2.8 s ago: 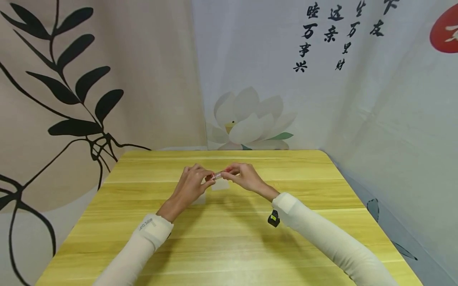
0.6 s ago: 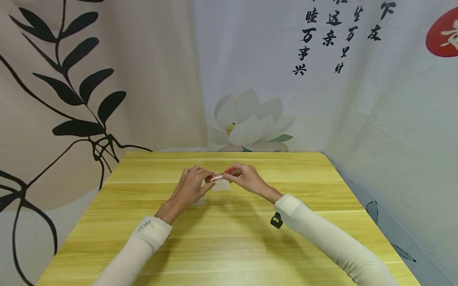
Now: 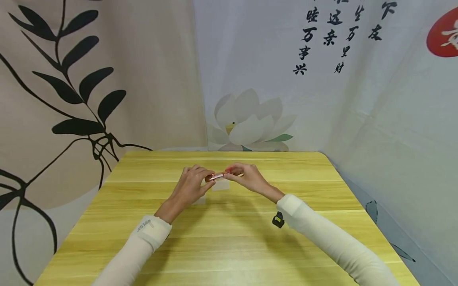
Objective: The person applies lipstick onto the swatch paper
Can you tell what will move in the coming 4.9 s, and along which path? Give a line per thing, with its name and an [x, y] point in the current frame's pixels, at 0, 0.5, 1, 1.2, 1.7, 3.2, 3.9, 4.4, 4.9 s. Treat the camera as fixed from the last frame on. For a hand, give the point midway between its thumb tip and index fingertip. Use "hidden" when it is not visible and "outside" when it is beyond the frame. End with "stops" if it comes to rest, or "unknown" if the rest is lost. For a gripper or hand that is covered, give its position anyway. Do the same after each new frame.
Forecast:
rose-gold lipstick tube: [215, 177] [213, 176] [209, 175] [209, 176] [208, 176] [211, 176] [220, 164] stops
clear orange lipstick cap: [224, 174] [227, 171] [249, 164] [256, 165] [274, 173] [279, 181] stops
left hand: [210, 179] [208, 178] [205, 177] [205, 178] [204, 178] [208, 178] [218, 167] stops
right hand: [221, 174] [229, 170] [249, 163] [255, 164] [268, 170] [271, 173] [230, 162] [218, 163] [219, 164]

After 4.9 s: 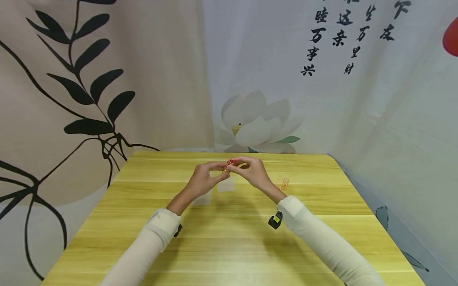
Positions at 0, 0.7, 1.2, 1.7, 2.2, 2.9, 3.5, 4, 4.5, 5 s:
rose-gold lipstick tube: [227, 168] [228, 168] [228, 169] [228, 170] [228, 170] [229, 170] [211, 166] [197, 166] [193, 170] [195, 170]
left hand: [225, 171] [225, 173] [225, 174] [226, 175] [225, 175] [225, 175] [206, 168] [192, 168] stops
right hand: [225, 166] [225, 164] [225, 166] [226, 167] [225, 167] [225, 169] [222, 167] [211, 171] [205, 176] [205, 175]

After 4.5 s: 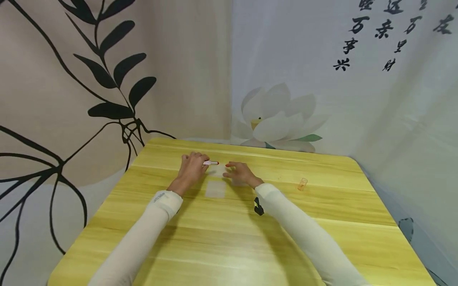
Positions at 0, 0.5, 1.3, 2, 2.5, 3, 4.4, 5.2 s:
rose-gold lipstick tube: [210, 163] [212, 163] [215, 163] [215, 163] [214, 165] [214, 166] [214, 172] [214, 165]

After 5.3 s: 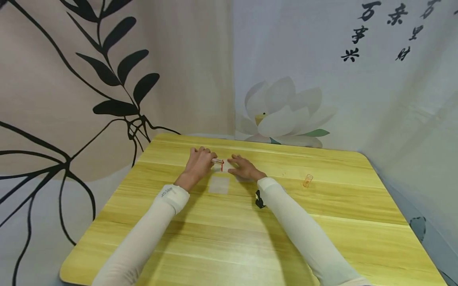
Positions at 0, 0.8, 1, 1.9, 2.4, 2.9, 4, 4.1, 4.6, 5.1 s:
rose-gold lipstick tube: [218, 161] [219, 161] [224, 160] [239, 164] [241, 165] [241, 166] [241, 170] [240, 171] [242, 174] [242, 176]
left hand: [211, 161] [213, 160] [218, 160] [234, 163] [235, 163] [234, 165] [234, 169] [234, 170] [234, 172] [235, 176]
right hand: [225, 164] [235, 165] [242, 167] [246, 172] [245, 172] unknown

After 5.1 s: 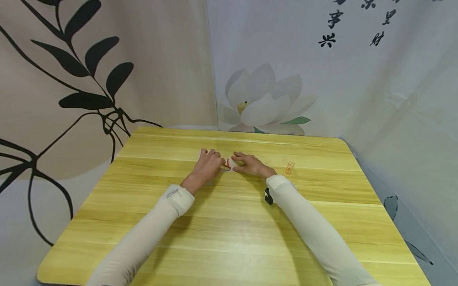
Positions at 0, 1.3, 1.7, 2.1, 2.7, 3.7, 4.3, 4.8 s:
rose-gold lipstick tube: [225, 167] [204, 157] [198, 161] [195, 166] [199, 167] stops
left hand: [218, 167] [198, 158] [191, 162] [188, 166] [191, 166] [191, 168] stops

